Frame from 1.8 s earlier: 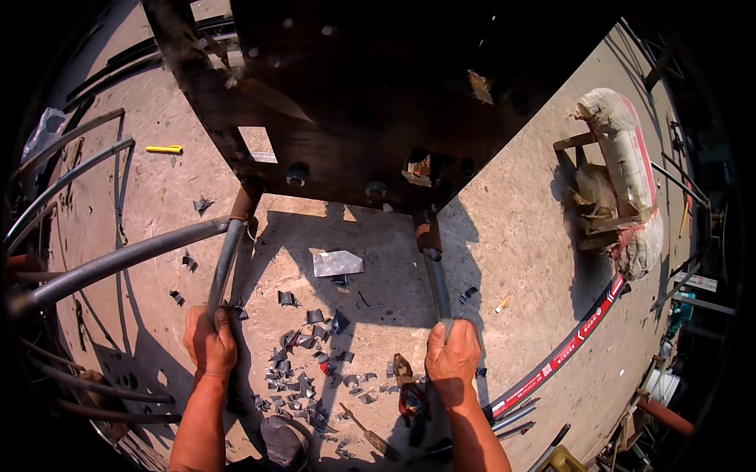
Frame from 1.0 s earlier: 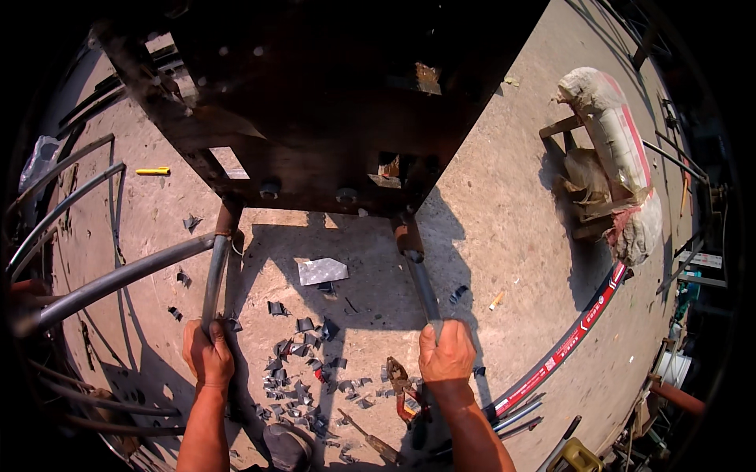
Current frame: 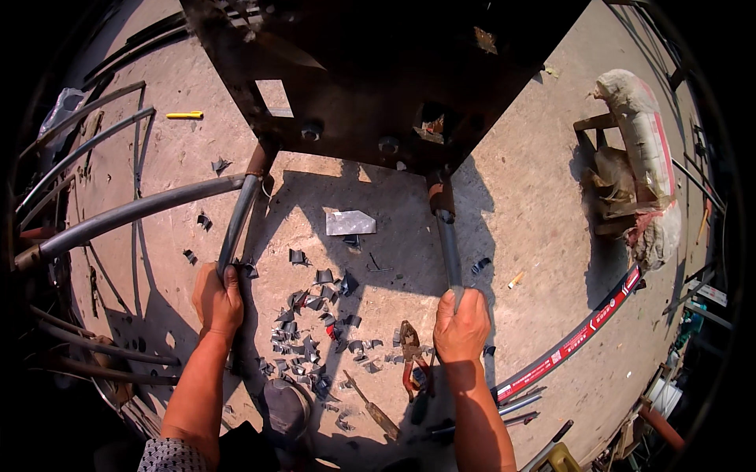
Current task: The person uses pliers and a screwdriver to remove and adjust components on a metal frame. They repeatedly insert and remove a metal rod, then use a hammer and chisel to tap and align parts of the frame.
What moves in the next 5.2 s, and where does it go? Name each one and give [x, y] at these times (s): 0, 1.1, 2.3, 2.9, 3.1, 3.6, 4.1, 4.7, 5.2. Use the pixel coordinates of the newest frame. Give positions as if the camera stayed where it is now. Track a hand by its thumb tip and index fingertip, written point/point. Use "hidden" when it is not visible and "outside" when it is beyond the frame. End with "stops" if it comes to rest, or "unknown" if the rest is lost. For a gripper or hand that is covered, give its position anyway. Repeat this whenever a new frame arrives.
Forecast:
wooden-handled screwdriver: [373, 409] [373, 409] [373, 409] [373, 409] [373, 409] [364, 394] [357, 403] [355, 381] [385, 390]
left hand: [231, 267]/[224, 273] [233, 258]/[223, 268] outside outside outside outside outside outside outside
right hand: [448, 292]/[460, 299] [446, 282]/[460, 288] [445, 267]/[457, 267] [447, 351]/[458, 341] [397, 408]/[411, 402] [374, 407]/[385, 398] [372, 410]/[382, 400] [368, 388]/[380, 370] [387, 395]/[408, 363]

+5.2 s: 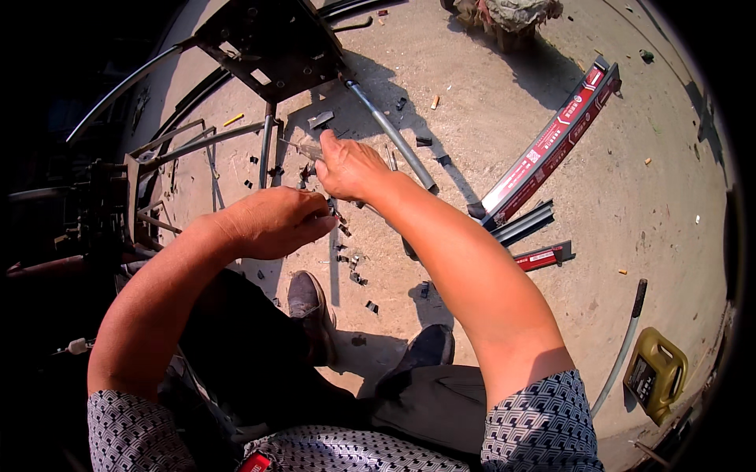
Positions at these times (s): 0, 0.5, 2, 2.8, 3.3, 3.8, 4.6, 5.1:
wooden-handled screwdriver: [312, 152] [312, 82] [225, 34] [219, 39] [220, 33] [231, 25] [220, 24] [219, 24]
red-handled pliers: [380, 184] [380, 184] [417, 217] [412, 210] [413, 209] [409, 208] [371, 48] [374, 45]
left hand: [325, 223]/[311, 222] [328, 84]/[339, 126] [310, 44]/[329, 66] [307, 56]/[323, 80] [287, 30]/[310, 46] [281, 15]/[305, 17] stops
right hand: [321, 163]/[335, 147] [332, 102]/[346, 82] [419, 238]/[426, 223] [396, 226]/[413, 204] [401, 228]/[414, 210] [385, 227]/[400, 208] [325, 72]/[338, 60] [320, 57]/[338, 51]

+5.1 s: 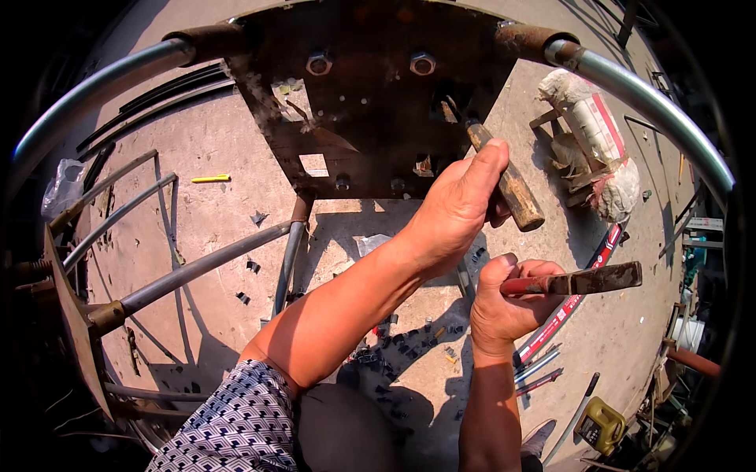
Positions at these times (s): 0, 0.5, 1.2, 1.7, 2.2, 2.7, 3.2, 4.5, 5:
wooden-handled screwdriver: [490, 153] [469, 161] [484, 146] [483, 167] [492, 143] [488, 138] [474, 163] [438, 160] [448, 164]
red-handled pliers: [569, 283] [562, 269] [553, 278] [562, 302] [576, 303] [581, 328] [566, 305] [440, 340] [459, 335]
left hand: [498, 140]/[522, 177] [469, 146]/[494, 195] [484, 127]/[510, 166] [487, 161]/[510, 209] [501, 126]/[519, 170] [507, 123]/[525, 171] [480, 144]/[493, 185] [452, 159]/[456, 191] [450, 149]/[463, 185]
right hand: [504, 252]/[537, 269] [482, 258]/[514, 271] [487, 267]/[517, 282] [503, 281]/[534, 293] [527, 272]/[559, 287] [543, 262]/[567, 287] [506, 275]/[535, 291] [424, 356]/[442, 344] [443, 327]/[472, 308]

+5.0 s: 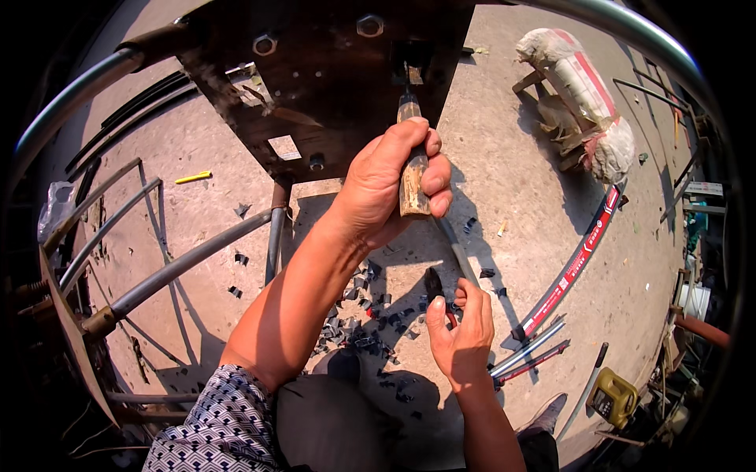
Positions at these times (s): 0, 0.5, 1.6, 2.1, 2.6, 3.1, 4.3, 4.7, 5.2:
wooden-handled screwdriver: [411, 127] [429, 111] [432, 112] [429, 109] [427, 111] [429, 113] [439, 118] [431, 106] [435, 103]
left hand: [411, 112]/[430, 148] [428, 121]/[477, 140] [432, 110]/[464, 134] [426, 108]/[481, 130] [436, 111]/[463, 145] [449, 116]/[456, 156] [469, 137]/[480, 169] [448, 111]/[477, 135] [432, 108]/[490, 129]
right hand: [434, 303]/[464, 281] [434, 170]/[450, 133] [436, 136]/[433, 131] [428, 157]/[443, 153] [444, 138]/[420, 146] [448, 140]/[430, 157] [465, 143]/[447, 169] [447, 135]/[429, 158] [442, 148]/[458, 151]

